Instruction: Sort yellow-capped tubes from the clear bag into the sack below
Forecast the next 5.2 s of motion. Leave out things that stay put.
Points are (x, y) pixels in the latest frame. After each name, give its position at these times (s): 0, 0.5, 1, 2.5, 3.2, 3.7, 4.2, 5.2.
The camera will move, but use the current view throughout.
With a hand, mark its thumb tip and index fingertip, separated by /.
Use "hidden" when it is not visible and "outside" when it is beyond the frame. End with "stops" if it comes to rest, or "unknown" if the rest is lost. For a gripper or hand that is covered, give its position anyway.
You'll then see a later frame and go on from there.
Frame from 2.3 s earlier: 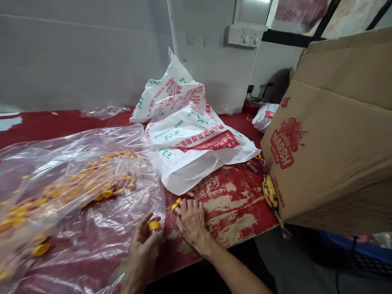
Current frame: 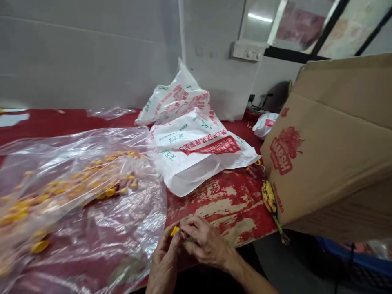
yellow-capped tube: (178, 233) (178, 240) (182, 238) (180, 243) (176, 251) outside hidden hidden
yellow-capped tube: hidden hidden (209, 215) (186, 240) (183, 246) outside hidden hidden
yellow-capped tube: hidden hidden hidden hidden (213, 221) outside hidden hidden
left hand: (181, 232)/(179, 224) (181, 235)/(175, 228) (186, 238)/(185, 226) (182, 233)/(184, 228) (180, 243)/(184, 231) outside outside (49, 243)/(41, 242)
right hand: (190, 232)/(183, 226) (247, 175)/(248, 174) (212, 210)/(212, 216) (244, 176)/(246, 175) (211, 217)/(216, 222) (167, 271)/(163, 248) (193, 232)/(191, 225) unknown

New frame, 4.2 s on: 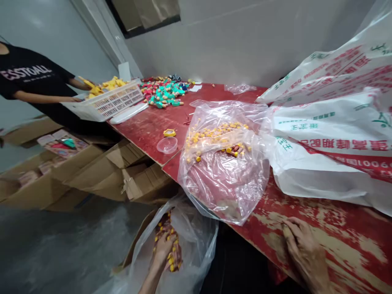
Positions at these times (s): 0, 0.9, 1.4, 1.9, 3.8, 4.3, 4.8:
left hand: (178, 233)/(174, 231) (201, 157)/(199, 155) unknown

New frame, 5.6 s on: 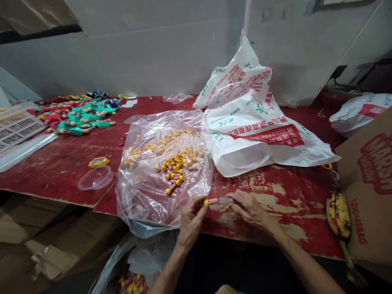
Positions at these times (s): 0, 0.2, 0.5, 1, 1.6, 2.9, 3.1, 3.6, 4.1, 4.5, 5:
yellow-capped tube: (211, 202) (222, 207) (223, 211) (244, 190) hidden (268, 170) stops
yellow-capped tube: hidden hidden hidden hidden (168, 197) (214, 199) (242, 180) (245, 178) (247, 175) stops
yellow-capped tube: hidden hidden hidden hidden hidden hidden hidden hidden (181, 186) (180, 187) (222, 202)
left hand: (207, 205)/(205, 198) (219, 209)/(216, 204) (217, 214)/(218, 207) (187, 200)/(190, 195) (171, 198)/(169, 196) (207, 201)/(212, 195) (176, 188)/(180, 183) (182, 190)/(185, 185) (180, 191)/(185, 185) (178, 190)/(177, 185) (218, 204)/(214, 200)
right hand: (232, 203)/(225, 196) (231, 211)/(223, 205) (226, 215)/(220, 211) (244, 194)/(242, 188) (243, 154)/(242, 155) (224, 202)/(220, 196) (247, 184)/(245, 179) (231, 149)/(231, 149) (211, 155)/(212, 153) (233, 170)/(231, 166) (238, 197)/(241, 193)

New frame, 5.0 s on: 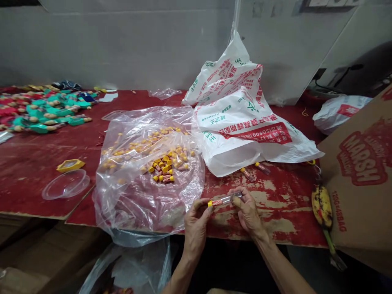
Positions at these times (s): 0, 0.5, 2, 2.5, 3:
yellow-capped tube: hidden hidden (175, 184) (169, 184) (165, 185)
left hand: (213, 205)/(208, 201) (216, 214)/(218, 205) (176, 186)/(176, 182) (167, 186)/(170, 182) (170, 185)/(166, 181)
right hand: (232, 197)/(235, 192) (220, 210)/(218, 206) unknown

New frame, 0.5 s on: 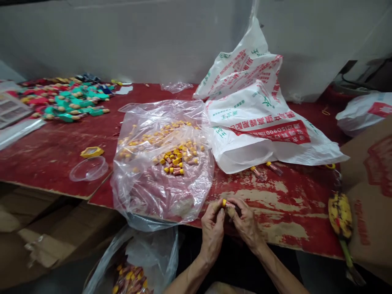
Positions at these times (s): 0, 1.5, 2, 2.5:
yellow-capped tube: hidden (185, 178) (180, 177) (176, 178)
left hand: (225, 210)/(227, 202) (186, 179)/(186, 176) (178, 179)/(181, 175) (181, 178)/(177, 174)

